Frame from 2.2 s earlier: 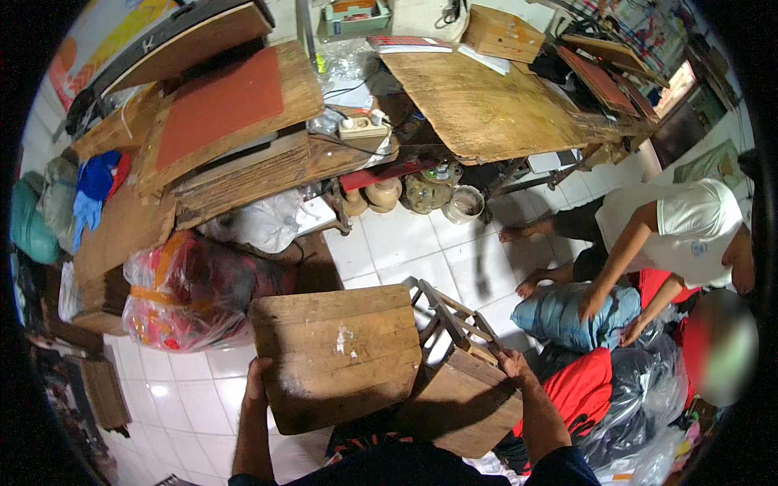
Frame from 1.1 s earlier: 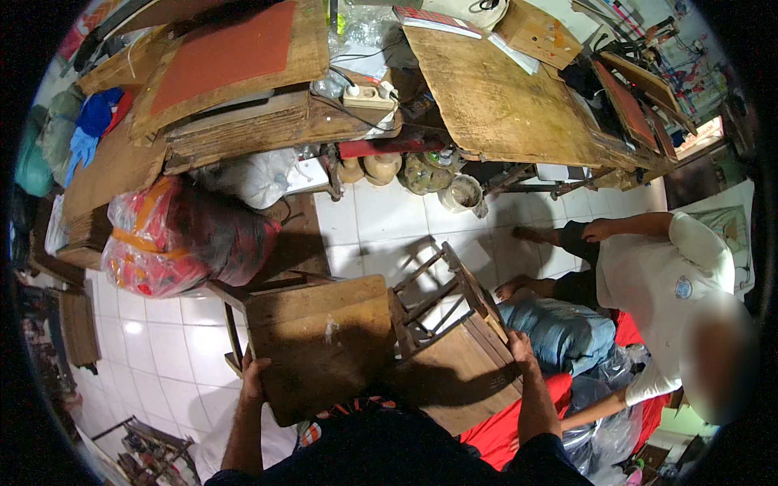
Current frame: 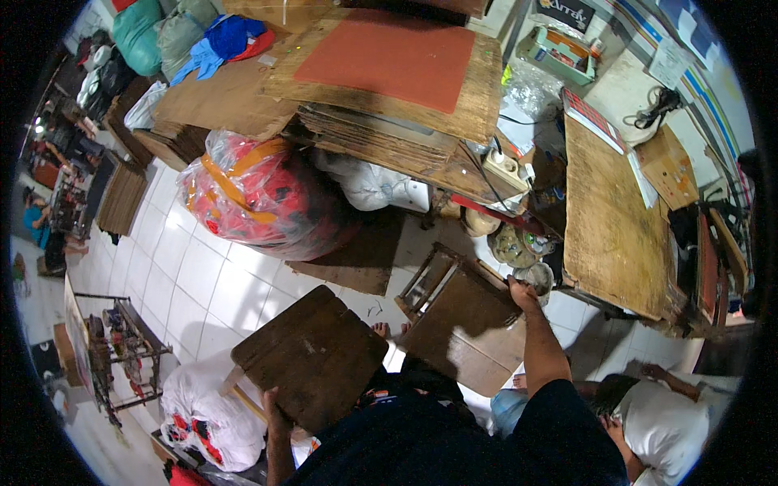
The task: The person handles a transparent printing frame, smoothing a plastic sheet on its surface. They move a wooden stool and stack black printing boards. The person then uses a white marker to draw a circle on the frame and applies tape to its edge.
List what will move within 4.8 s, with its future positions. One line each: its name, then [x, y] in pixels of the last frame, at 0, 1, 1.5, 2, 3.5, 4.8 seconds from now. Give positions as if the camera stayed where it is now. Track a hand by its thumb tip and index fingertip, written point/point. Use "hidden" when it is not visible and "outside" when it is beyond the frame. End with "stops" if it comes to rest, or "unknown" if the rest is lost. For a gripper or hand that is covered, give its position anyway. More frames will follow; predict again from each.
wooden stool with paint-marked seat: [310, 358] [236, 323] [159, 293] [142, 254] [144, 240] [116, 230]
plain wooden stool: [462, 322] [342, 307] hidden hidden hidden hidden
left hand: [272, 391]/[275, 378] [236, 357]/[220, 336] [126, 279]/[137, 284] [118, 233]/[129, 241] [134, 259]/[133, 274] [116, 202]/[117, 213]
right hand: [506, 279]/[512, 280] [269, 300]/[265, 282] [173, 265]/[177, 255] [146, 229]/[151, 225] [154, 199]/[163, 200] [137, 163]/[143, 173]

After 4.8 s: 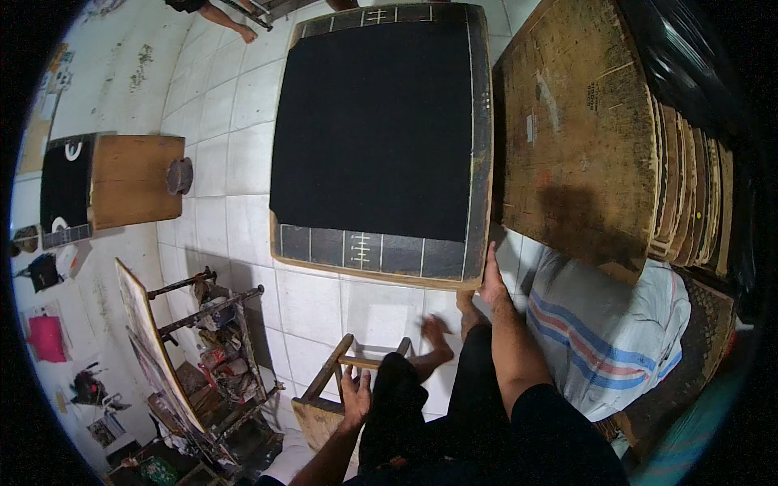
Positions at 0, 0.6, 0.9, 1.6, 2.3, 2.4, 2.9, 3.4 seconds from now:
thick stack of boards with black fabric: [379, 140] [377, 155] [382, 171] [355, 182] [330, 166] [325, 164] [319, 156] [312, 143]
left hand: [366, 373]/[351, 366] [367, 323]/[378, 328] [339, 334]/[354, 335] [261, 239]/[279, 225] [251, 231]/[271, 218] [247, 231]/[268, 218] [244, 232]/[265, 217] [256, 233]/[277, 215]
right hand: [493, 241]/[475, 251] [508, 246]/[480, 244] [516, 251]/[501, 254] [468, 277]/[448, 280] [486, 281]/[461, 279] [488, 280]/[461, 278] [484, 263]/[456, 269] [495, 221]/[469, 236]

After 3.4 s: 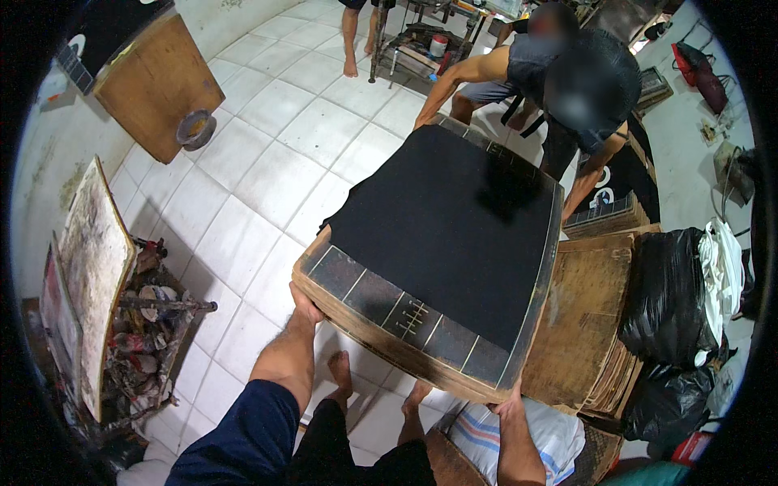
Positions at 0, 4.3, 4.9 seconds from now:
thick stack of boards with black fabric: [435, 255] [304, 450] outside
left hand: [297, 274]/[325, 271] [192, 483]/[205, 479] [103, 435]/[106, 433]
right hand: [517, 362]/[490, 364] outside outside

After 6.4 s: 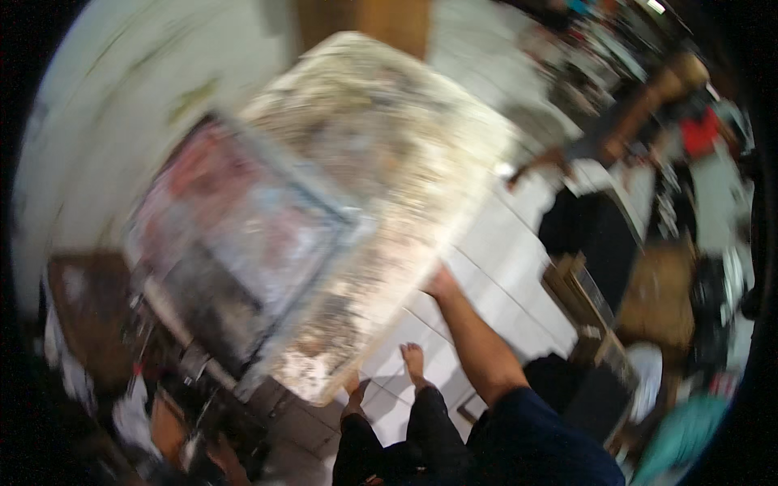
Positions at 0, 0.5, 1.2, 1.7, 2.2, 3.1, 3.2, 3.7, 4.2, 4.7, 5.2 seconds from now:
thin stack of boards with black fabric: [596, 249] [596, 249] [596, 249] [596, 249] [596, 249] [597, 250] [597, 250] [605, 223] [614, 212] [600, 245] [579, 328]
paint-stained screen printing table: [346, 207] [329, 254] stops
left hand: [217, 431]/[214, 427] [261, 415]/[249, 413] [483, 254]/[481, 259] [590, 185]/[585, 189] [597, 247]/[578, 243] [602, 260]/[591, 267] [605, 256]/[593, 263] [621, 178]/[602, 184] [622, 175]/[599, 181] [600, 205]/[570, 210] [557, 342]/[522, 331]
right hand: [415, 249]/[399, 244] [469, 378]/[464, 378] [589, 316]/[577, 315] [611, 307]/[599, 305] [590, 310]/[582, 305] [612, 329]/[601, 323] [611, 328]/[601, 323] [627, 310]/[620, 295] [654, 315]/[635, 303] [633, 369]/[614, 347] [582, 452]/[569, 429]

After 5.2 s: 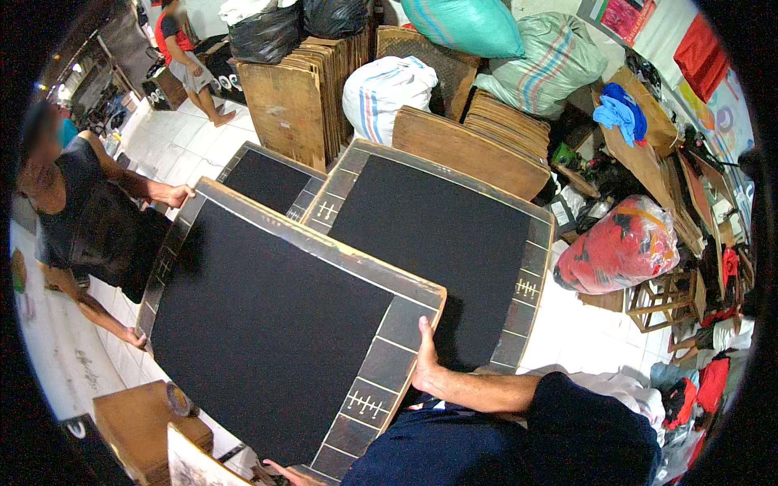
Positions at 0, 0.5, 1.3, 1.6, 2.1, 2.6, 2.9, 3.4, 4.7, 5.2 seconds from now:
thin stack of boards with black fabric: [286, 328] [372, 330] [427, 267] [428, 270] [428, 270] [422, 264] [419, 269] [294, 380] stops
paint-stained screen printing table: [197, 464] [197, 464] [197, 464] [197, 464] [197, 464] [197, 464] [197, 464] [197, 464] [197, 464] outside
left hand: [264, 455]/[277, 447] [346, 485]/[350, 467] [435, 403]/[424, 393] [421, 419]/[409, 431] [449, 414]/[456, 403] [466, 388]/[469, 372] [464, 397]/[467, 382] [463, 473]/[463, 469] [395, 483]/[404, 474] outside
right hand: [425, 318]/[397, 328] [527, 324]/[489, 334] [554, 226]/[530, 241] [626, 185]/[619, 191] [574, 196]/[567, 209] [533, 189]/[525, 208] [532, 180]/[529, 187] [515, 279]/[514, 262] [296, 404]/[295, 392] [171, 432]/[158, 428]

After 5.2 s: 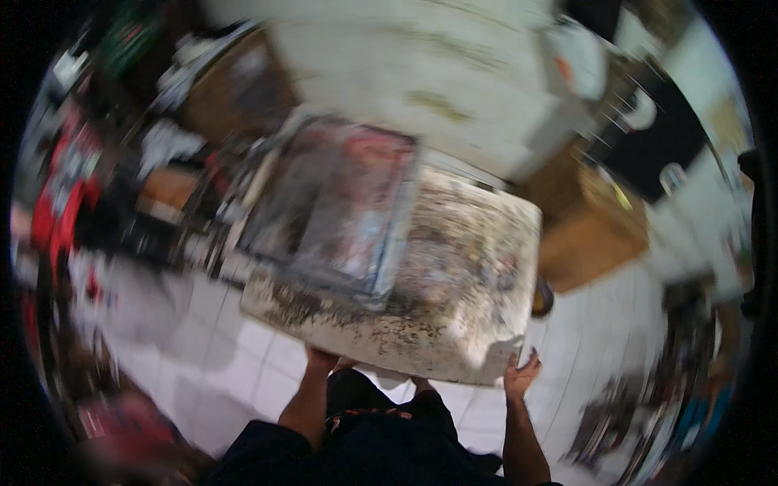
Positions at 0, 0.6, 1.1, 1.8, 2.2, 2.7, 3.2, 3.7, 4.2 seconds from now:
paint-stained screen printing table: [407, 273] [400, 271] [392, 276] [389, 289] [393, 305] [410, 299] [481, 335] stops
translucent screen printing frame: [331, 207] [331, 207] [331, 207] [331, 207] [331, 207] [331, 207] [338, 212] [293, 154] [235, 115]
left hand: [312, 329]/[326, 320] [360, 341]/[371, 329] [373, 340]/[378, 326] [373, 341]/[377, 327] [372, 342]/[377, 331] [389, 378]/[393, 368] [476, 447]/[467, 462] [479, 445]/[460, 460] [488, 408]/[463, 403]
right hand: [512, 356]/[534, 348] [505, 239]/[517, 222] [446, 169]/[447, 169] [442, 172]/[444, 165] [438, 172]/[438, 166] [437, 176]/[434, 173] [395, 235]/[377, 225] [347, 133]/[329, 117] [252, 41]/[253, 45]

